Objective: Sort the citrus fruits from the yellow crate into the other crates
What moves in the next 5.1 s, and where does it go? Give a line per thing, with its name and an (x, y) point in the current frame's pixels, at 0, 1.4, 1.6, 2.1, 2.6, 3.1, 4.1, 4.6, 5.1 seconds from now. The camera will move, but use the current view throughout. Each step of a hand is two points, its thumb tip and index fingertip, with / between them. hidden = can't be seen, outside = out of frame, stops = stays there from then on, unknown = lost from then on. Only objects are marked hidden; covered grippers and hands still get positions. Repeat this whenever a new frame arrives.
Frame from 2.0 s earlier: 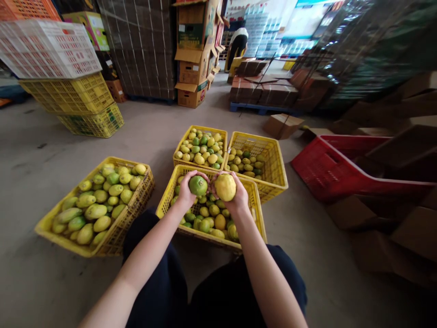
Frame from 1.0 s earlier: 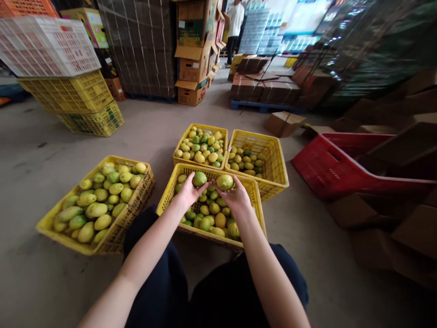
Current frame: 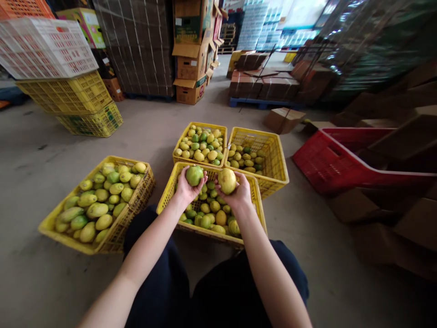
yellow-green lemon: (227, 180) (223, 182) (226, 179) (221, 179) (221, 175) (223, 176) (223, 190) (225, 179) (223, 182)
left hand: (190, 167)/(200, 168) (189, 161)/(195, 161) (187, 163)/(200, 164) (188, 166)/(200, 164) (190, 167)/(207, 169) (189, 165)/(206, 170) (185, 164)/(194, 168) (182, 161)/(194, 160) (179, 166)/(185, 158)
right hand: (232, 171)/(225, 170) (220, 169)/(219, 170) (228, 165)/(223, 167) (226, 169)/(223, 167) (226, 170)/(219, 168) (227, 168)/(222, 169) (223, 176)/(218, 178) (229, 168)/(219, 167) (232, 170)/(226, 165)

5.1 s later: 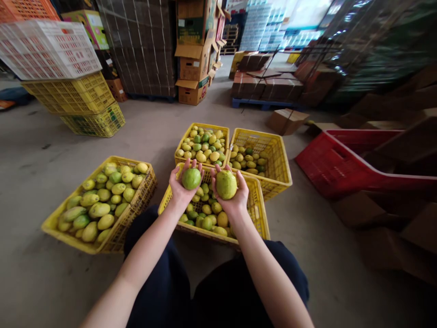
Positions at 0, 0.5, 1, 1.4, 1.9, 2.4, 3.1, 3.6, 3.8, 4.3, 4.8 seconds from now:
green lemon: (191, 179) (189, 180) (190, 180) (190, 181) (190, 181) (191, 181) (190, 178) (191, 175) (193, 173) stops
right hand: (234, 172)/(228, 166) (232, 175)/(229, 170) (230, 177)/(227, 171) (230, 177)/(228, 171) (229, 178)/(226, 171) (229, 178)/(226, 171) (229, 179)/(225, 171) (228, 179)/(225, 172) (227, 179)/(222, 172) (229, 175)/(220, 172) (229, 174)/(223, 172)

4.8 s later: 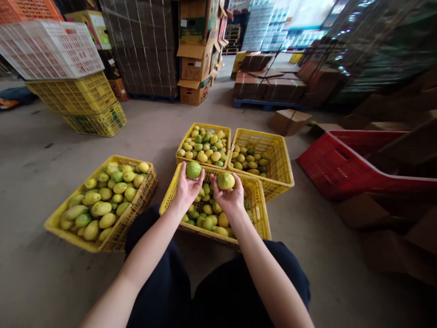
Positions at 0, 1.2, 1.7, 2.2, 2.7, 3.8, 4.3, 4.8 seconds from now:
left hand: (184, 163)/(194, 163) (192, 169)/(197, 161) (188, 165)/(195, 163) (189, 165)/(195, 163) (189, 166)/(194, 164) (188, 166)/(192, 166) (192, 167)/(200, 164) (189, 163)/(200, 165)

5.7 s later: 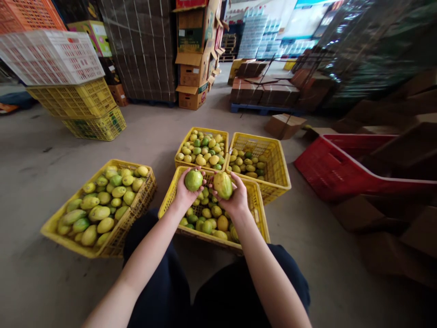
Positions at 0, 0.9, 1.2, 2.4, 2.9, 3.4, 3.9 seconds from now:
left hand: (191, 169)/(199, 167) (187, 173)/(189, 171) (187, 174)/(188, 172) (189, 174)/(190, 173) stops

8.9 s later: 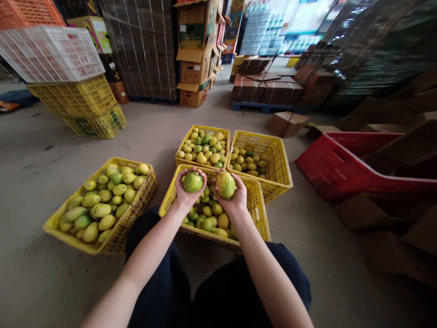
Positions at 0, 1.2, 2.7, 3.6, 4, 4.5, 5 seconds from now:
green lemon: (193, 182) (190, 178) (210, 178) (199, 177) (195, 181) (194, 221) hidden
yellow-green lemon: (226, 185) (223, 181) (241, 192) (231, 185) (234, 188) (263, 187) (287, 185)
left hand: (188, 170)/(192, 168) (185, 170)/(189, 166) (206, 175)/(214, 169) (193, 169)/(202, 164) (192, 167)/(203, 171) (204, 206)/(202, 208) (206, 141)/(203, 143)
right hand: (230, 174)/(224, 169) (229, 175)/(225, 167) (247, 183)/(243, 181) (238, 173)/(228, 170) (242, 173)/(230, 171) (271, 173)/(261, 169) (301, 172)/(290, 167)

